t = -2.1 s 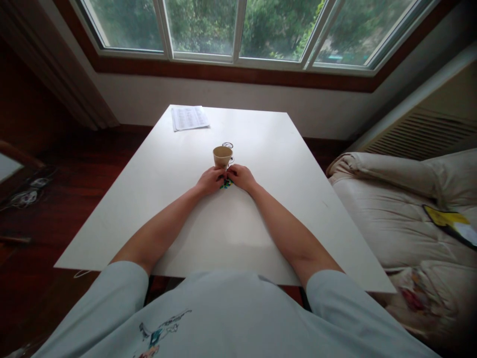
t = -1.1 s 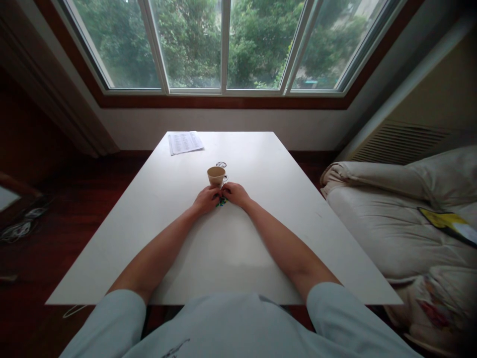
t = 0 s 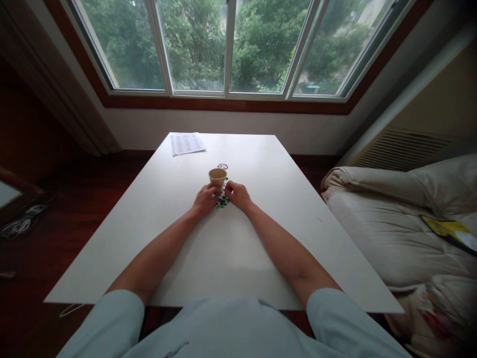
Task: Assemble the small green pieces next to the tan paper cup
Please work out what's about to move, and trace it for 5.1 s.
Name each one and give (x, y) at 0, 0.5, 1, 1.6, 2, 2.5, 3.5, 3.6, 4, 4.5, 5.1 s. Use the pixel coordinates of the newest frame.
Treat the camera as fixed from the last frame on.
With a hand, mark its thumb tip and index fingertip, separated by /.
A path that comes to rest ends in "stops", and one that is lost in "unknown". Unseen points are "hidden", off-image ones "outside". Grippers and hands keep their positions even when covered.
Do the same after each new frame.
left hand: (217, 196)/(220, 196) (213, 196)/(220, 196) (215, 194)/(220, 194) (213, 195)/(220, 195) (213, 190)/(217, 191) (210, 185)/(213, 183) (209, 185)/(212, 184) (210, 185)/(213, 185) (219, 192)/(220, 195) (202, 183)/(205, 186) (198, 182)/(201, 185)
right hand: (227, 191)/(227, 193) (228, 187)/(224, 188) (232, 181)/(227, 180) (225, 183)/(222, 173) (221, 184)/(219, 172) (230, 182)/(227, 183) (228, 186)/(226, 189) (228, 186)/(226, 189) (228, 186)/(226, 190) (210, 215)/(218, 213) (208, 238)/(211, 230)

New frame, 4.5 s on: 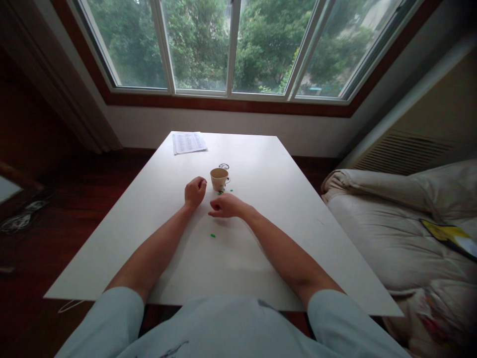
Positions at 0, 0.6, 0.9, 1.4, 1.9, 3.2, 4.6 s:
left hand: (203, 182)/(205, 185) (199, 181)/(202, 184) (200, 181)/(203, 184) (203, 182)/(205, 186) (209, 187)/(212, 190) (213, 191)/(215, 194) (211, 192)/(214, 189)
right hand: (211, 214)/(218, 213) (208, 238)/(212, 229) (219, 239)/(216, 237) (220, 232)/(221, 224) (234, 252)/(229, 236) (211, 184)/(214, 188) (215, 181)/(210, 175)

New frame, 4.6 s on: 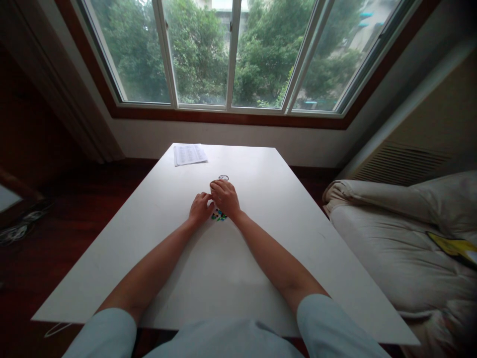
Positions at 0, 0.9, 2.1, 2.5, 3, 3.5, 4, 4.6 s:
right hand: (215, 192)/(210, 186) (224, 198)/(224, 198) (230, 192)/(228, 192) (231, 189)/(228, 190) (226, 190)/(221, 189) (222, 192)/(217, 185) (229, 189)/(227, 184) (229, 191)/(229, 183)

